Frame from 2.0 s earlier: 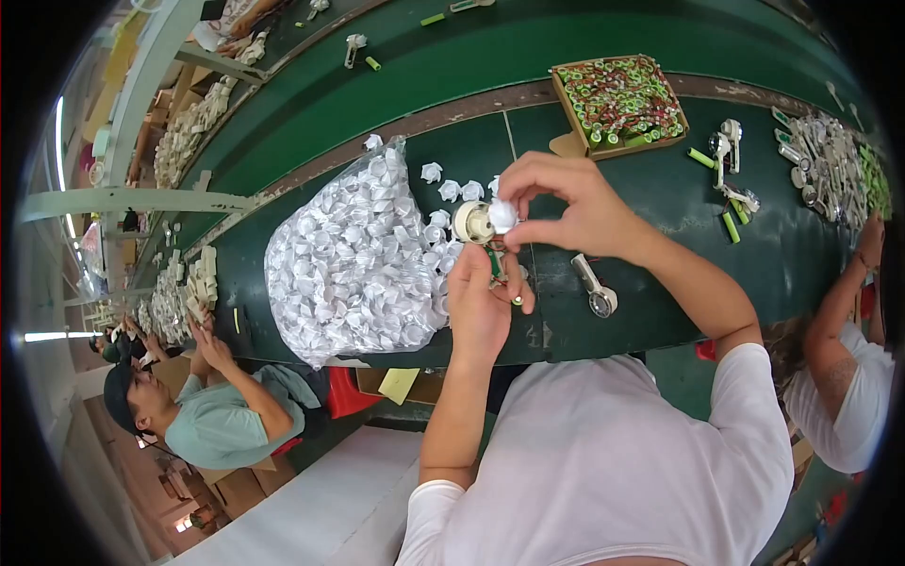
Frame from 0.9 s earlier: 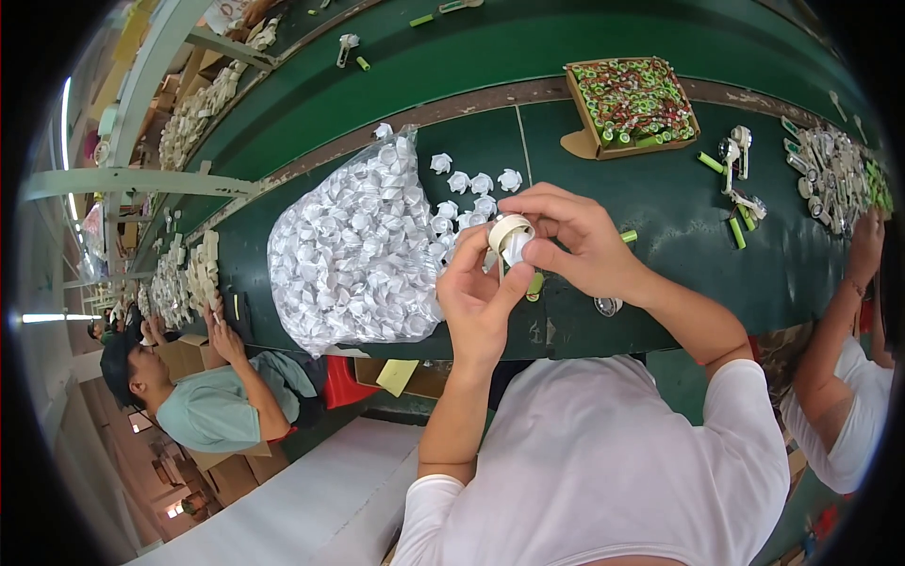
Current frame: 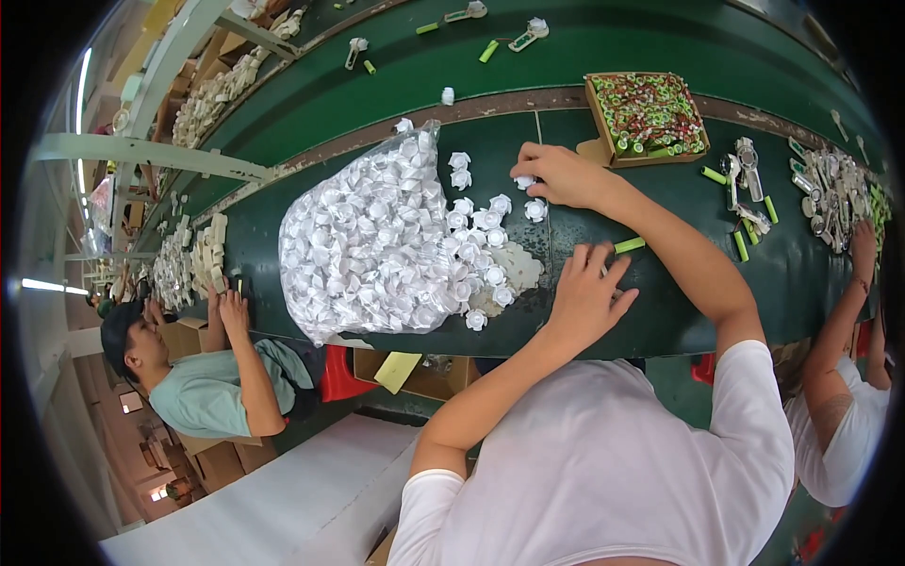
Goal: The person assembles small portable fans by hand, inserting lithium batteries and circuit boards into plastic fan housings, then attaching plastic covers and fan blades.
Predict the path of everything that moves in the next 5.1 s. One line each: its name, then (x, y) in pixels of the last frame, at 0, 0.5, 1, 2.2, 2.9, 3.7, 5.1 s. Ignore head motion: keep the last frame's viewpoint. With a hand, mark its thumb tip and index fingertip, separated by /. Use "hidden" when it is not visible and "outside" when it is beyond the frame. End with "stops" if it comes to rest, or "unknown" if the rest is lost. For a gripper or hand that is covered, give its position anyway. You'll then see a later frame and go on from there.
cream fan housing with battery: (612, 281) (609, 276) (589, 236) (557, 84) (477, 44) stops
cream fan housing with battery: (731, 178) (731, 178) (731, 178) (731, 178) (731, 178) (706, 190) (554, 233)
white fan blade: (525, 180) (597, 201) (570, 260) (542, 85) hidden hidden hidden
white fan blade: (536, 209) (536, 209) (536, 209) (536, 209) (566, 236) (724, 191) (575, 238)
left hand: (628, 288)/(622, 262) (598, 326)/(613, 295) (523, 261)/(521, 242) (408, 114)/(399, 104) (416, 124)/(417, 114) (643, 228)/(638, 193) (566, 258)/(547, 222)
right hand: (530, 190)/(514, 175) (598, 220)/(593, 190) (572, 277)/(571, 245) (560, 107)/(568, 89) (572, 249)/(559, 235) (706, 194)/(716, 183) (567, 271)/(559, 239)

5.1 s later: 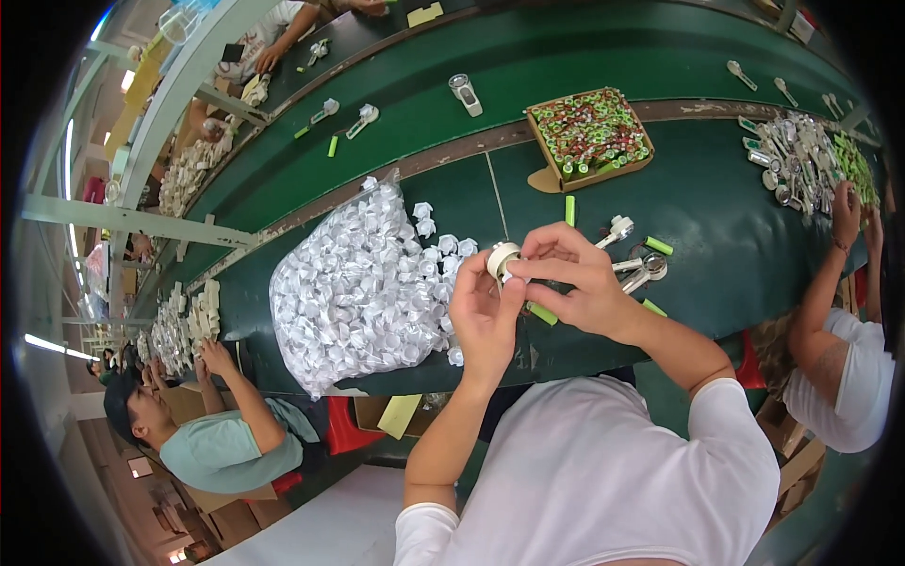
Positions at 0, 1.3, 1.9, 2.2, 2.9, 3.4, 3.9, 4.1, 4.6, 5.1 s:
cream fan housing with battery: (503, 263) (385, 105) stops
cream fan housing with battery: (635, 262) (635, 262) (635, 262) (629, 274) (478, 283) (446, 277) (458, 272) (473, 275) (400, 73) (400, 73)
white fan blade: (512, 266) (466, 106) (466, 106) (466, 106) hidden hidden hidden hidden hidden hidden
white fan blade: hidden (480, 249) (529, 244) (526, 231) (436, 164) (451, 265) (459, 281) (468, 285) (444, 104) hidden
left hand: (521, 284)/(501, 254) (512, 304)/(494, 281) (576, 302)/(562, 278) (613, 290)/(605, 259) (466, 294)/(447, 274) (429, 276)/(420, 250) (455, 294)/(444, 266) (470, 299)/(451, 269) (506, 286)/(469, 261) (496, 310)/(481, 294)
right hand: (527, 296)/(511, 269) (490, 259)/(478, 245) (539, 256)/(532, 234) (529, 238)/(525, 221) (436, 179)/(434, 164) (462, 284)/(441, 257) (475, 294)/(450, 255) (474, 295)/(449, 258) (474, 148)/(484, 123) (450, 254)/(449, 246)

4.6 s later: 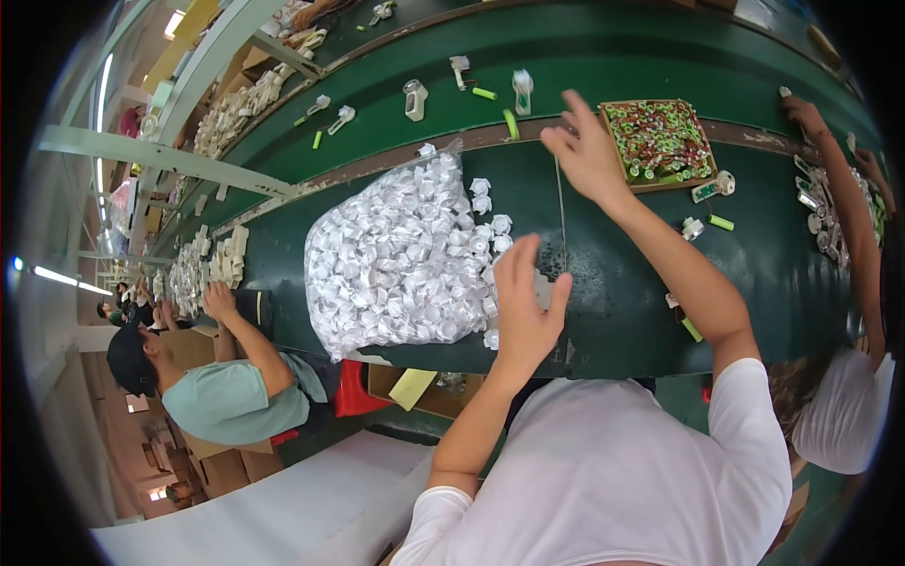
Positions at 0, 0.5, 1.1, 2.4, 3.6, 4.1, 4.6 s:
cream fan housing with battery: (674, 303) hidden hidden (630, 249) (534, 98) (535, 34) (535, 34)
white fan blade: hidden hidden hidden (665, 244) (546, 95) (540, 36) (540, 36)
white fan blade: hidden hidden hidden hidden hidden (503, 207) (534, 222)
left hand: (559, 276)/(526, 244) (540, 298)/(529, 280) (672, 341)/(677, 322) (610, 281)/(601, 245) (553, 270)/(531, 238) (562, 297)/(561, 290) (687, 247)/(693, 221)
right hand: (547, 131)/(559, 108) (501, 233)/(500, 225) (525, 239)/(525, 229) (614, 281)/(619, 250) (549, 148)/(557, 115) (516, 217)/(525, 212) (599, 305)/(597, 292)

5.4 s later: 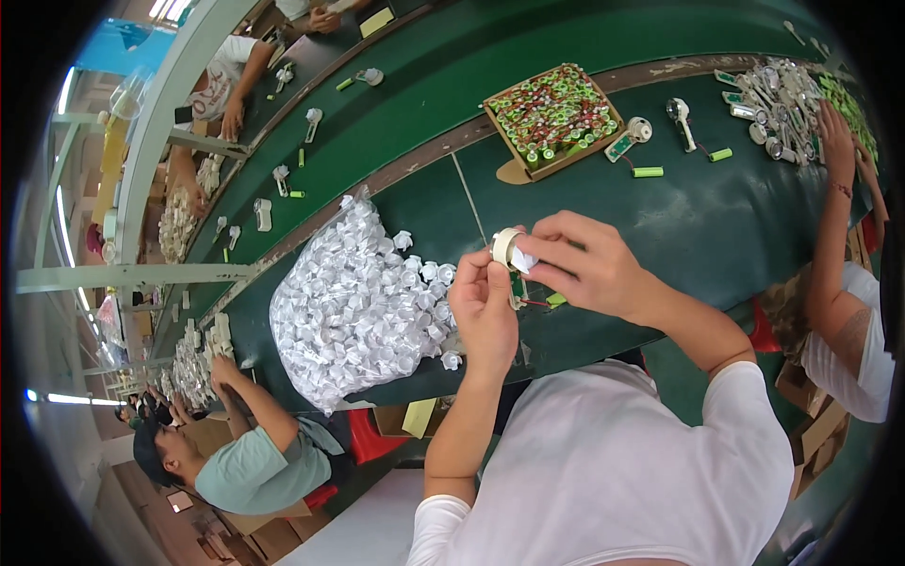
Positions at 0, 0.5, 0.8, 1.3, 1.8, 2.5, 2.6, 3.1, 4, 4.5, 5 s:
cream fan housing with battery: (506, 255) (464, 282) (455, 294) (280, 204) stops
cream fan housing with battery: (631, 137) (631, 137) (631, 137) (631, 137) (631, 137) (664, 155) (623, 170) (533, 263) (350, 371) (307, 84) (307, 84)
white fan blade: (523, 258) (520, 271) (510, 277) (425, 94) hidden hidden hidden hidden hidden hidden hidden
white fan blade: (402, 241) (402, 241) (402, 241) (400, 240) (561, 269) (648, 273) (697, 236) (542, 265) (493, 312) (407, 87) hidden
left hand: (496, 261)/(500, 238) (523, 286)/(500, 253) (511, 288)/(495, 265) (519, 296)/(501, 276) (540, 223)/(535, 210) (675, 170)/(665, 133) (654, 191)/(637, 144) (561, 294)/(525, 230) (522, 320)/(489, 287) (490, 256)/(451, 244) (543, 271)/(532, 253)
right hand: (532, 269)/(521, 242) (523, 278)/(501, 241) (505, 276)/(492, 255) (420, 242)/(396, 233) (554, 264)/(564, 254) (641, 285)/(645, 261) (671, 255)/(684, 229) (547, 280)/(541, 258) (516, 314)/(492, 271) (470, 142)/(476, 112) (674, 132)/(682, 122)

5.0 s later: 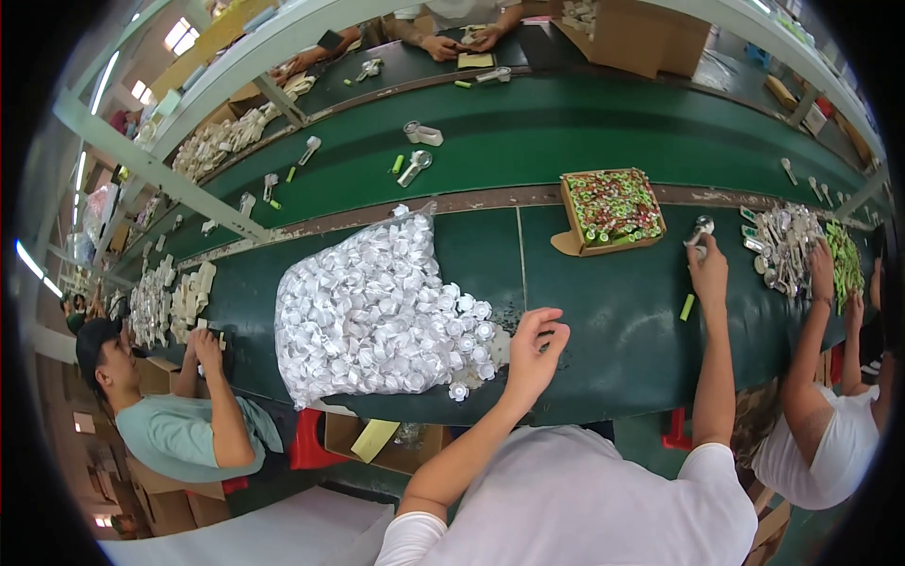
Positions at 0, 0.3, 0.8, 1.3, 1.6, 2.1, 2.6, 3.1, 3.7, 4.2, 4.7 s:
cream fan housing with battery: (700, 235) (642, 301) (524, 338) (494, 337) (483, 325) (489, 316) (505, 324) (441, 94) stops
cream fan housing with battery: (660, 262) (660, 262) (660, 262) (660, 262) (660, 262) (660, 262) (660, 262) (660, 262) (660, 262) (633, 275) (556, 310)
white fan blade: hidden hidden hidden (509, 297) (515, 287) (502, 318) (515, 329) (468, 112) hidden hidden hidden
white fan blade: hidden hidden hidden (462, 299) (462, 299) (462, 299) (462, 299) (462, 299) (632, 350) (675, 298) (578, 308)
left hand: (563, 331)/(557, 313) (576, 338)/(572, 320) (538, 352)/(531, 329) (501, 354)/(495, 324) (492, 343)/(482, 313) (505, 335)/(492, 309) (518, 340)/(500, 318) (517, 351)/(489, 325) (645, 293)/(648, 275) (635, 280)/(636, 273) (564, 327)/(556, 285)
right hand: (689, 245)/(697, 238) (637, 280)/(632, 275) (513, 311)/(499, 294) (515, 288)/(526, 282) (515, 298)/(516, 282) (510, 330)/(501, 309) (519, 336)/(502, 304) (479, 296)/(462, 280) (630, 364)/(630, 347) (669, 308)/(677, 296) (581, 314)/(587, 296)

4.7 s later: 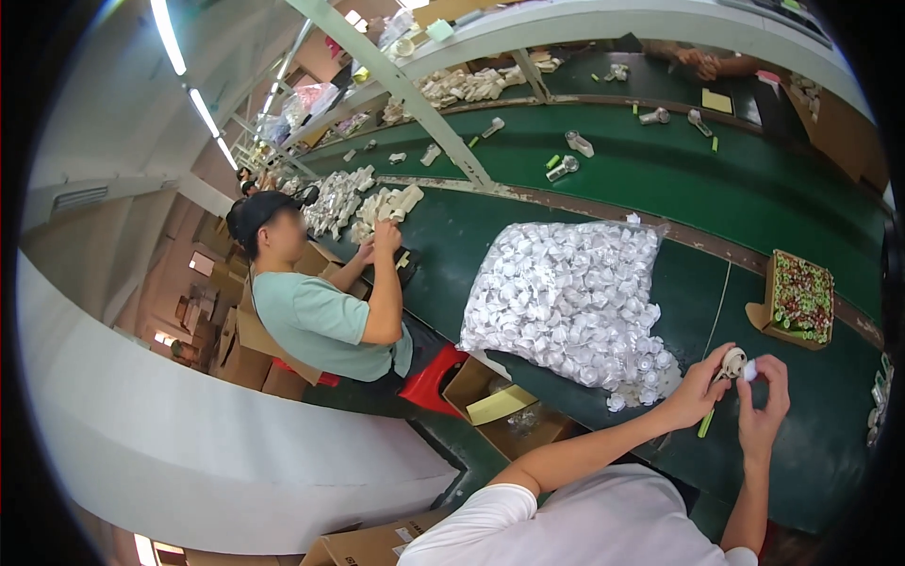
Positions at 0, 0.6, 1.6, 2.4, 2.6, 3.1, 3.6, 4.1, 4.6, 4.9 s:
cream fan housing with battery: (730, 365) (715, 341) (763, 173) (763, 173) (763, 173) (763, 173) (763, 173) (763, 173) (763, 173) hidden
white fan blade: (749, 371) (718, 349) (765, 168) (765, 168) (765, 168) (765, 168) hidden hidden hidden hidden
fan housing with circuit board: hidden hidden hidden (834, 448) (834, 448) (790, 431) (786, 407) (772, 415) (765, 423) (765, 423)
fan housing with circuit board: hidden hidden hidden (822, 378) (721, 345) (721, 345) (721, 345) (721, 345) (715, 341) (782, 409)
fan housing with circuit board: hidden hidden hidden (836, 397) (759, 353) stops
fan housing with circuit board: hidden hidden hidden hidden (741, 401) (741, 401) (724, 400) stops
fan housing with circuit board: hidden hidden hidden (791, 404) (722, 393) (695, 377) (706, 379) (693, 372) (685, 397) (685, 410)
left hand: (723, 386)/(735, 346) (708, 375)/(706, 345) (701, 374)/(697, 338) (720, 411)/(726, 378) (713, 423)/(736, 373) (685, 390)/(701, 363) (716, 401)/(720, 374) (678, 363)/(687, 337) (668, 385)/(687, 369) (721, 360)/(731, 339)
right hand: (744, 380)/(757, 366) (709, 379)/(720, 354) (851, 301)/(868, 291) (802, 399)/(817, 390) (769, 414)/(785, 393) (774, 443)/(793, 432) (748, 408)/(774, 394) (734, 417)/(750, 395) (719, 362)/(725, 338) (775, 413)/(784, 394)

